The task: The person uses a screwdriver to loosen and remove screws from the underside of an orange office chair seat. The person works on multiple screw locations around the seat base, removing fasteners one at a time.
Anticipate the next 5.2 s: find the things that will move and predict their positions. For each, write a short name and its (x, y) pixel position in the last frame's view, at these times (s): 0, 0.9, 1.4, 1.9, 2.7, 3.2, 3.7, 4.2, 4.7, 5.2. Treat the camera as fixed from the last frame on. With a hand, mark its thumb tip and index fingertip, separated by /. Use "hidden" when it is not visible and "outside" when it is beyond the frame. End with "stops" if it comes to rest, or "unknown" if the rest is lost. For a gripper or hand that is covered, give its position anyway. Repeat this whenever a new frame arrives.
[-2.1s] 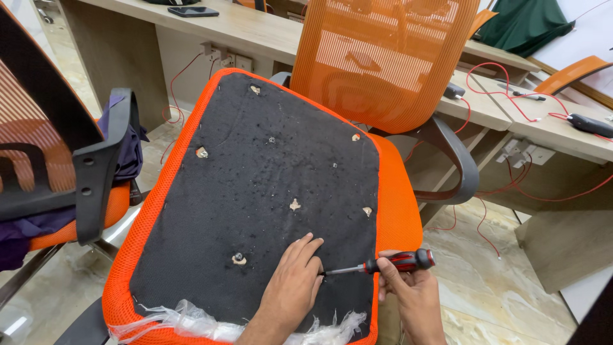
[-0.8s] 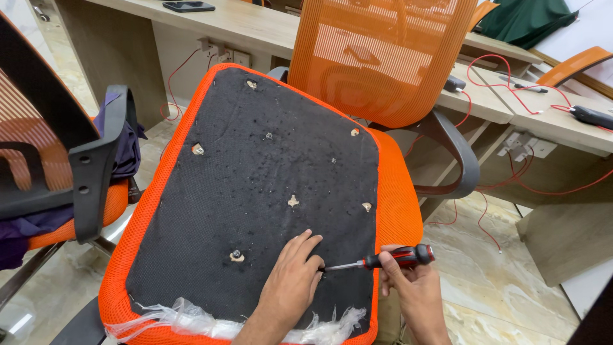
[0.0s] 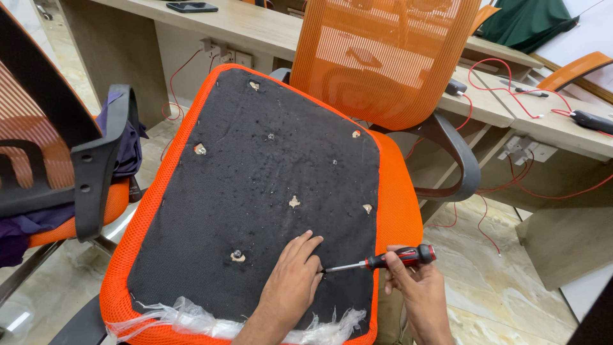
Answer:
right hand: (388, 254)/(387, 250) (383, 265)/(389, 246) (387, 266)/(395, 245) (388, 268)/(397, 243) (387, 266)/(398, 243) (383, 263)/(388, 247) (384, 258)/(390, 246) (387, 265)/(397, 243) (389, 264)/(397, 244) (385, 258)/(385, 250)

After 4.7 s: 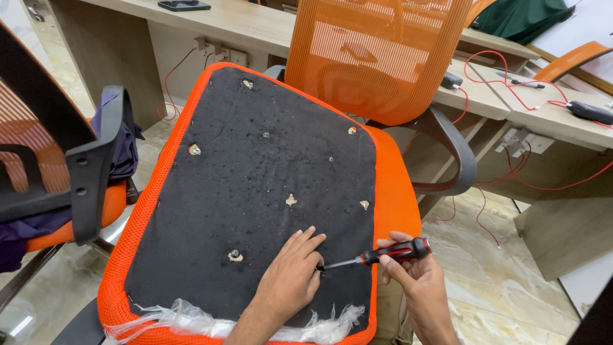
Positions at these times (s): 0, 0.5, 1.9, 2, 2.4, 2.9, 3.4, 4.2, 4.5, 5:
right hand: (386, 260)/(394, 240) (381, 254)/(382, 246) (385, 263)/(393, 241) (383, 260)/(391, 240) (384, 260)/(394, 236) (375, 262)/(381, 242) (384, 264)/(391, 240) (386, 257)/(393, 235) (380, 258)/(386, 242) (390, 265)/(399, 236)

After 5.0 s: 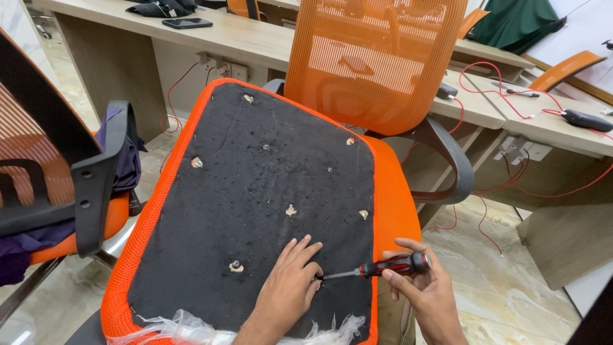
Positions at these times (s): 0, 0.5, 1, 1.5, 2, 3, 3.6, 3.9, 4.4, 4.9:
red and black screwdriver: (384, 267) (384, 265) (384, 266) (385, 268) (384, 271) (380, 269) (382, 274) (384, 274) (387, 286) (379, 274)
right hand: (391, 275)/(399, 246) (387, 272)/(394, 249) (387, 263)/(392, 252) (397, 271)/(403, 255) (399, 275)/(401, 261) (394, 268)/(400, 243) (393, 272)/(402, 257) (400, 260)/(411, 257) (402, 271)/(413, 280) (390, 280)/(397, 262)

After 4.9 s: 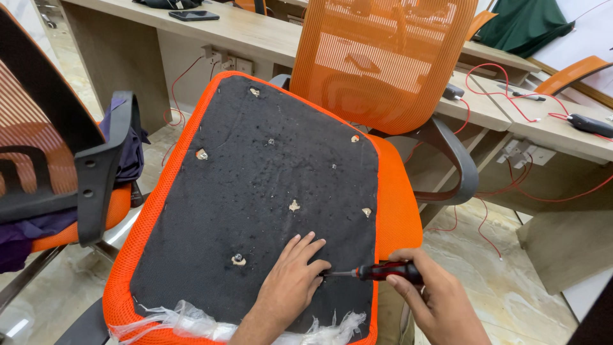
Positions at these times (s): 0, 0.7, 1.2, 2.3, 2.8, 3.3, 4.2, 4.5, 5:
left hand: (321, 279)/(327, 266) (328, 280)/(328, 275) (334, 280)/(340, 272) (331, 278)/(331, 276) (327, 280)/(337, 275) (330, 279)/(340, 270) (333, 281)/(346, 270) (337, 281)/(339, 275) (337, 278)/(334, 275)
right hand: (392, 278)/(399, 260) (392, 278)/(392, 255) (396, 282)/(396, 261) (386, 276)/(398, 263) (397, 272)/(405, 261) (389, 278)/(388, 259) (397, 280)/(393, 262) (401, 270)/(406, 271) (407, 266)/(412, 268)

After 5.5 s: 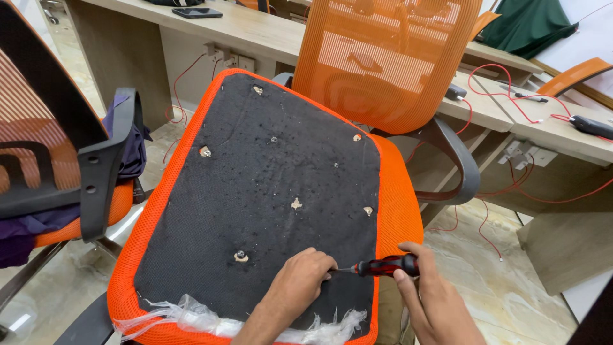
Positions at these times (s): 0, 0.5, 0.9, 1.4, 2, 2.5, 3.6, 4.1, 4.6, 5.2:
red and black screwdriver: (380, 267) (381, 271) (383, 270) (386, 276) (382, 269) (382, 272) (410, 268) stops
left hand: (329, 272)/(334, 271) (329, 276)/(325, 270) (322, 277)/(324, 274) (324, 276)/(320, 271) (324, 278)/(320, 273) (321, 275)/(317, 269) (330, 283)/(324, 271) (327, 290)/(326, 272) (326, 287)/(320, 272) (316, 290)/(319, 274)
right hand: (398, 273)/(405, 246) (398, 267)/(404, 255) (402, 268)/(408, 253) (403, 276)/(407, 264) (395, 274)/(401, 251) (399, 262)/(406, 265) (423, 267)/(434, 253) (418, 268)/(430, 253) (417, 268)/(428, 252) (414, 268)/(424, 252)

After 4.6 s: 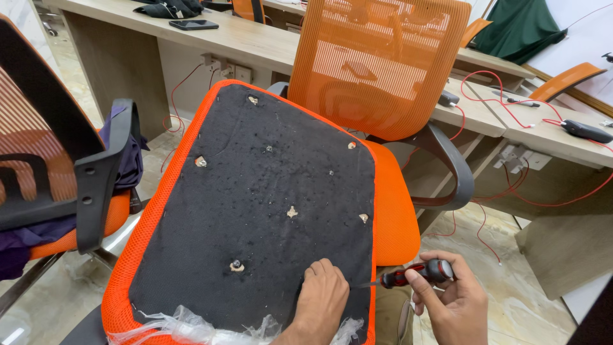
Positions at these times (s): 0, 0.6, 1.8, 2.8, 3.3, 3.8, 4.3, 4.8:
red and black screwdriver: (406, 276) (402, 277) (378, 276) (366, 281) (369, 279) (375, 277) (376, 276) (380, 277)
left hand: (324, 296)/(317, 281) (314, 300)/(317, 283) (314, 286)/(314, 281) (320, 287)/(317, 279) (320, 287)/(318, 279) (319, 289)/(318, 281) (315, 286)/(318, 279) (319, 292)/(320, 281)
right hand: (413, 275)/(422, 258) (410, 274)/(419, 258) (385, 283)/(393, 261) (367, 286)/(380, 261) (369, 283)/(384, 259) (374, 283)/(391, 257) (382, 283)/(383, 262) (387, 280)/(405, 269)

